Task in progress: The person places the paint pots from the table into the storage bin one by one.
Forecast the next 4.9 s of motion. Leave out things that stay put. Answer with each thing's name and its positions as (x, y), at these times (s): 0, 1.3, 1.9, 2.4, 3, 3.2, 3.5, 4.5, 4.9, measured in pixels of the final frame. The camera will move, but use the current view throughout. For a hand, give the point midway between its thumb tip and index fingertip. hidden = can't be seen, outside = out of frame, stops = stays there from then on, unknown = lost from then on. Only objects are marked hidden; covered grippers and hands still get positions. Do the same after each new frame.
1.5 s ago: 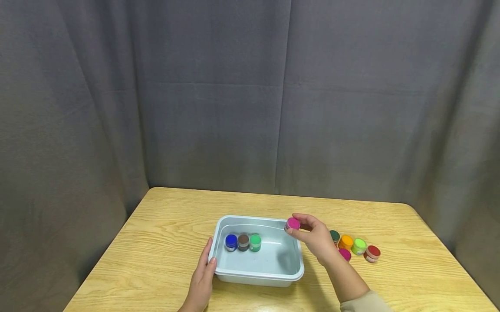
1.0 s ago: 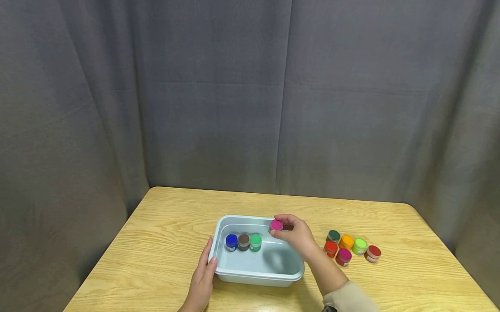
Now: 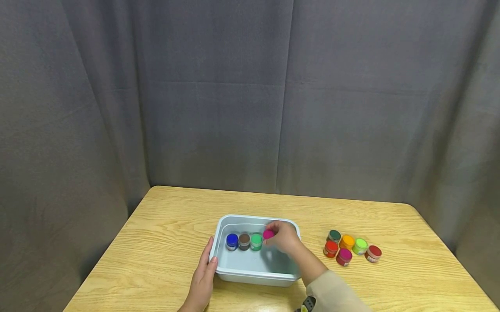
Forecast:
right hand: (265, 233) (267, 229) (289, 221) (314, 221) (338, 233) (339, 237) (339, 243) stops

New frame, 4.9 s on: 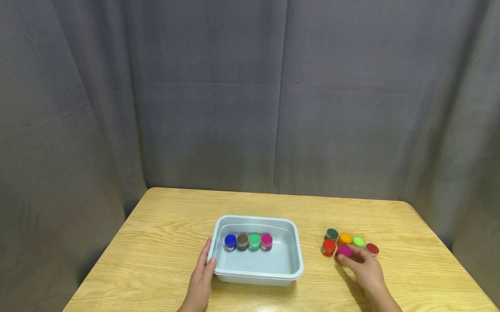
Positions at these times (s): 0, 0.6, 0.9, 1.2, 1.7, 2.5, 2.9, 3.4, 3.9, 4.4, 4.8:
magenta paint pot: (344, 253) (330, 238) (315, 233) (292, 229) (259, 235) (234, 244) (231, 249) (229, 251) stops
right hand: (338, 244) (324, 231) (311, 226) (289, 223) (257, 229) (233, 240) (232, 245) (230, 246) (229, 244) (228, 244) (234, 238)

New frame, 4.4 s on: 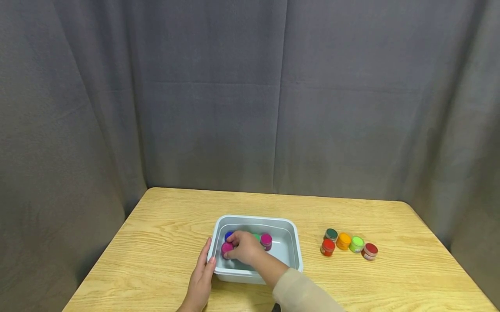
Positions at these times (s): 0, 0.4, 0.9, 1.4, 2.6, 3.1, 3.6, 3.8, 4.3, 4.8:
bright red paint pot: (327, 248) (327, 248) (327, 248) (327, 248) (327, 248) (329, 245) (328, 246) (329, 245) (324, 237) (313, 226)
right hand: (228, 243) (234, 238) (251, 229) (282, 222) (322, 235) (322, 237) (323, 237) (323, 236) (319, 229) (309, 219)

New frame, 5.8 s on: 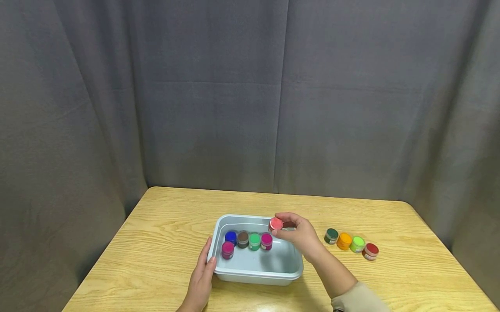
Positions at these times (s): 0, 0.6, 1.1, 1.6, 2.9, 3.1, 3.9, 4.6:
bright red paint pot: (276, 226) (253, 236) (243, 242) (241, 246) (240, 249) stops
right hand: (273, 221) (251, 231) (243, 238) (240, 241) (240, 243) (242, 241) (263, 227) (304, 221)

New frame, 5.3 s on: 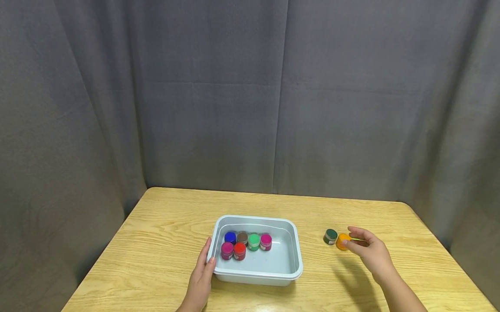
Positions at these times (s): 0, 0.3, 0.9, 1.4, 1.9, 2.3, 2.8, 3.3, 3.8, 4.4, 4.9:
dark red paint pot: (369, 252) (369, 252) (369, 252) (370, 251) (369, 251) (371, 250) (370, 242) (348, 231) (317, 224) (286, 225) (264, 232)
right hand: (340, 230) (354, 232) (365, 238) (362, 239) (362, 240) (363, 240) (362, 233) (341, 224) (313, 218) (282, 219) (263, 228)

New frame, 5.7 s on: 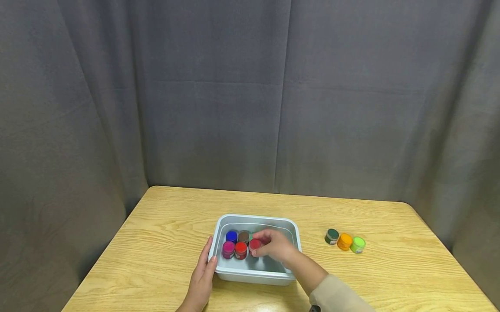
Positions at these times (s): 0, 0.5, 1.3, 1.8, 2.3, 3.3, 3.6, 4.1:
right hand: (253, 242) (251, 242) (251, 245) (254, 243) (265, 231) (312, 219) (329, 219) (347, 223)

